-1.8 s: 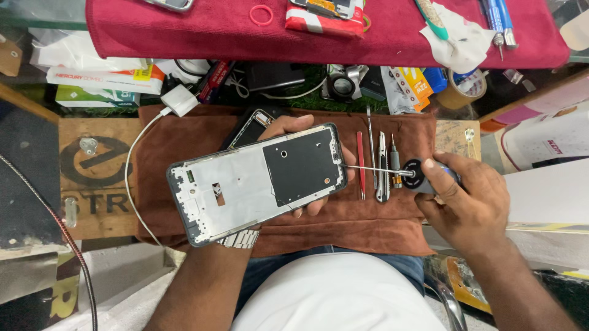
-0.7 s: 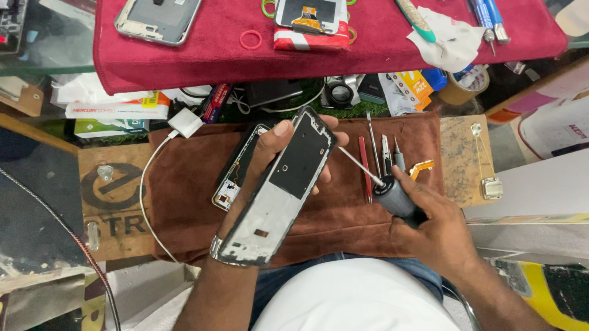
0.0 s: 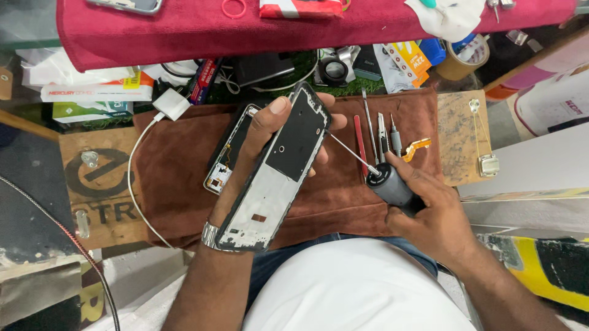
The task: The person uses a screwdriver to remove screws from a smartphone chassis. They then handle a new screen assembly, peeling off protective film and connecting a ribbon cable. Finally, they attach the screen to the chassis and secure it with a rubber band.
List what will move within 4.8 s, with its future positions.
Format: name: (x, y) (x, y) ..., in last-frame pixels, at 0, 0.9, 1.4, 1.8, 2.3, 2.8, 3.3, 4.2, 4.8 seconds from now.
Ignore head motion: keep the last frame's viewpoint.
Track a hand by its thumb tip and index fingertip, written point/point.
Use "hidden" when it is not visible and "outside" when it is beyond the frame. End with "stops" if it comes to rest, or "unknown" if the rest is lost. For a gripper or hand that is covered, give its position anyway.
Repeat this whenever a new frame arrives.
silver and black smartphone chassis: (275, 170) (261, 180) (303, 163) (321, 117) (312, 114) (185, 65) (195, 71) (209, 65) (207, 66)
grey electric screwdriver: (391, 187) (425, 169) (394, 171) (392, 174) (379, 177) (372, 221) (372, 217) (369, 218) (368, 214)
left hand: (282, 97)/(329, 101) (289, 104)/(342, 115) (321, 125)/(355, 146) (273, 123)/(347, 82) (275, 113)/(345, 101) (133, 129)/(262, 58) (143, 120)/(268, 57) (164, 99)/(267, 50) (165, 100)/(266, 54)
right hand: (395, 213)/(392, 154) (416, 192)/(430, 132) (391, 201)/(392, 131) (393, 180)/(398, 124) (375, 185)/(376, 136) (372, 253)/(377, 176) (370, 248)/(378, 177) (370, 247)/(373, 176) (370, 243)/(375, 172)

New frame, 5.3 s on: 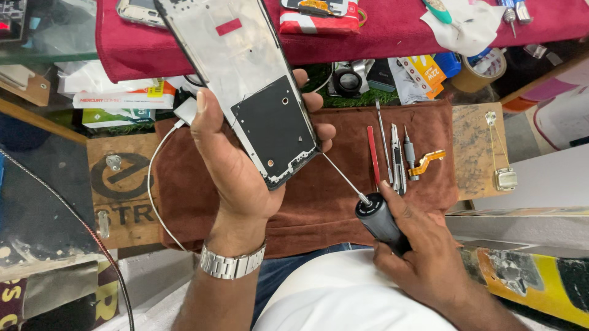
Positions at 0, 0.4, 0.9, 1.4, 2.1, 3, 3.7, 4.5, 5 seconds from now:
silver and black smartphone chassis: (242, 83) (258, 84) (254, 84) (263, 87) (270, 91) (286, 98) (282, 97) (287, 116) (284, 98)
left hand: (196, 95)/(287, 73) (208, 83)/(302, 81) (203, 75)/(298, 81) (213, 78)/(303, 86) (219, 78)/(314, 96) (235, 76)/(325, 107) (226, 81)/(321, 107) (235, 88)/(322, 113) (229, 68)/(325, 96)
right hand: (382, 250)/(387, 184) (385, 243)/(387, 182) (383, 249)/(383, 184) (386, 242)/(386, 183) (388, 236)/(389, 184) (387, 237)/(394, 180) (386, 239)/(394, 184) (386, 244)/(384, 193) (392, 236)/(387, 186)

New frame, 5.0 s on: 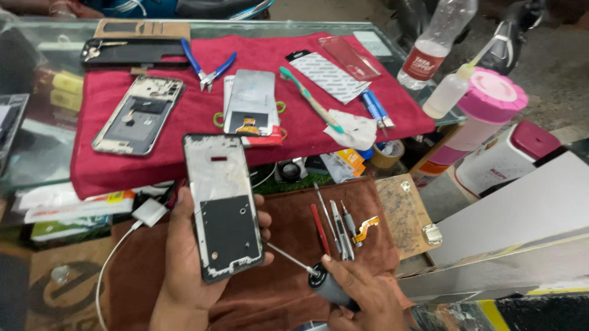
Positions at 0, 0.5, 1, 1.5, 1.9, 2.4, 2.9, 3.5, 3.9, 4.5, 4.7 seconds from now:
silver and black smartphone chassis: (224, 204) (219, 196) (222, 198) (213, 203) (205, 198) (228, 208) (234, 204) (239, 205) (241, 206) (249, 211) (253, 212)
left hand: (179, 190)/(257, 197) (175, 193)/(255, 197) (179, 199)/(256, 201) (185, 175)/(254, 187) (198, 181)/(241, 206) (182, 205)/(259, 209) (195, 198)/(263, 207) (201, 201)/(267, 209) (202, 202)/(269, 207) (214, 203)/(273, 208) (217, 204)/(275, 211)
right hand: (341, 306)/(326, 258) (344, 310)/(335, 256) (339, 309)/(329, 255) (331, 294)/(319, 262) (334, 285)/(320, 256) (340, 309)/(332, 255) (339, 308)/(332, 255) (341, 305)/(331, 253) (341, 301)/(333, 251) (343, 297)/(338, 246) (343, 295)/(340, 244)

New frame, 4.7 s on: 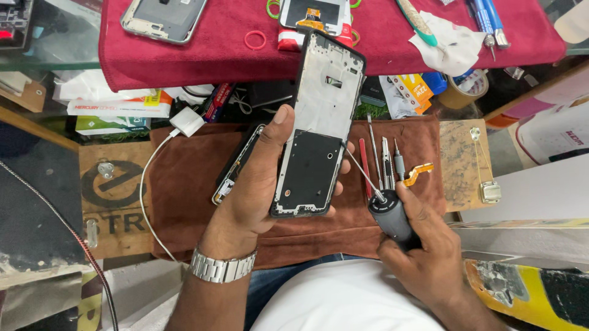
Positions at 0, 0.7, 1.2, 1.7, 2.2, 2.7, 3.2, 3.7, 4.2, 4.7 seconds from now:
silver and black smartphone chassis: (318, 127) (324, 131) (326, 134) (329, 136) (334, 140) (338, 143) (341, 146) (343, 150) (332, 158) (277, 176)
grey electric screwdriver: (392, 218) (397, 215) (399, 211) (404, 209) (409, 206) (415, 204) (421, 201) (423, 197) (426, 206) (407, 270)
left hand: (278, 110)/(342, 132) (284, 115)/(347, 142) (286, 117)/(348, 140) (289, 116)/(353, 137) (294, 121)/(356, 147) (300, 123)/(361, 151) (303, 126)/(362, 157) (306, 129)/(364, 163) (291, 142)/(358, 163) (224, 151)/(337, 135)
right hand: (392, 236)/(403, 184) (395, 234)/(409, 181) (399, 231)/(413, 179) (403, 229)/(419, 176) (408, 226)/(426, 172) (410, 222)/(433, 169) (414, 217)/(439, 165) (417, 213)/(443, 161) (418, 236)/(442, 170) (414, 302)/(411, 226)

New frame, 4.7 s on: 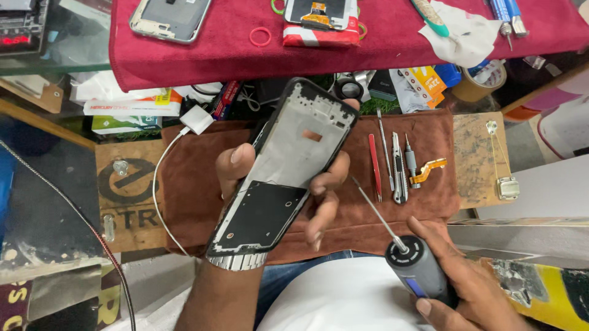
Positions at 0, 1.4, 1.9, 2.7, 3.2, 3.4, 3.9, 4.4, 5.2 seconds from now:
silver and black smartphone chassis: (287, 171) (305, 181) (304, 181) (302, 180) (301, 180) (302, 180) (302, 182) (320, 191) (319, 191)
grey electric screwdriver: (419, 269) (416, 268) (416, 268) (419, 262) (421, 259) (422, 259) (421, 257) (418, 257) (416, 252)
left hand: (236, 147)/(347, 131) (294, 143)/(369, 146) (289, 141)/(368, 153) (286, 143)/(370, 141) (285, 142)/(368, 149) (286, 144)/(367, 159) (284, 146)/(368, 152) (293, 156)/(391, 141) (287, 152)/(395, 143)
right hand: (426, 302)/(423, 224) (425, 304)/(411, 224) (425, 304)/(410, 223) (422, 294)/(419, 222) (423, 292)/(425, 223) (422, 289)/(428, 223) (416, 283)/(424, 222) (414, 285)/(421, 219) (412, 280)/(421, 213)

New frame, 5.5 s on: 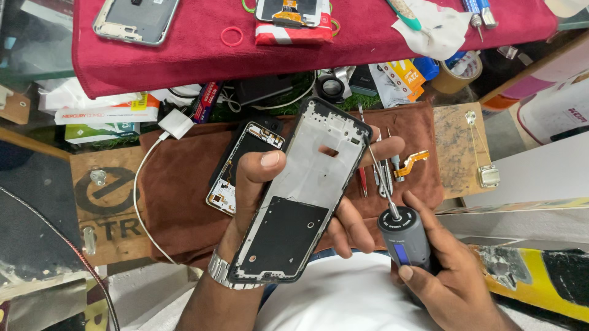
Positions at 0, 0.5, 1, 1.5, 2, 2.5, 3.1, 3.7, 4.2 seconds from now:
silver and black smartphone chassis: (299, 191) (298, 193) (302, 194) (298, 194) (326, 211) (331, 219) (303, 225) (286, 220) (291, 219)
grey electric screwdriver: (406, 241) (421, 232) (461, 197) (453, 206) (445, 218) (440, 233) (451, 221) (453, 217) (449, 214)
left hand: (265, 152)/(377, 135) (265, 153)/(377, 141) (286, 147)/(366, 169) (276, 153)/(364, 143) (314, 200)/(370, 129) (311, 215)/(366, 125) (275, 174)/(366, 154) (271, 152)/(380, 154) (282, 160)/(364, 165)
right hand: (401, 266)/(409, 201) (417, 264)/(425, 191) (461, 219)/(463, 159) (458, 230)/(456, 166) (445, 251)/(447, 180) (437, 270)/(444, 193) (448, 253)/(456, 181) (450, 242)/(462, 178) (448, 235)/(463, 177)

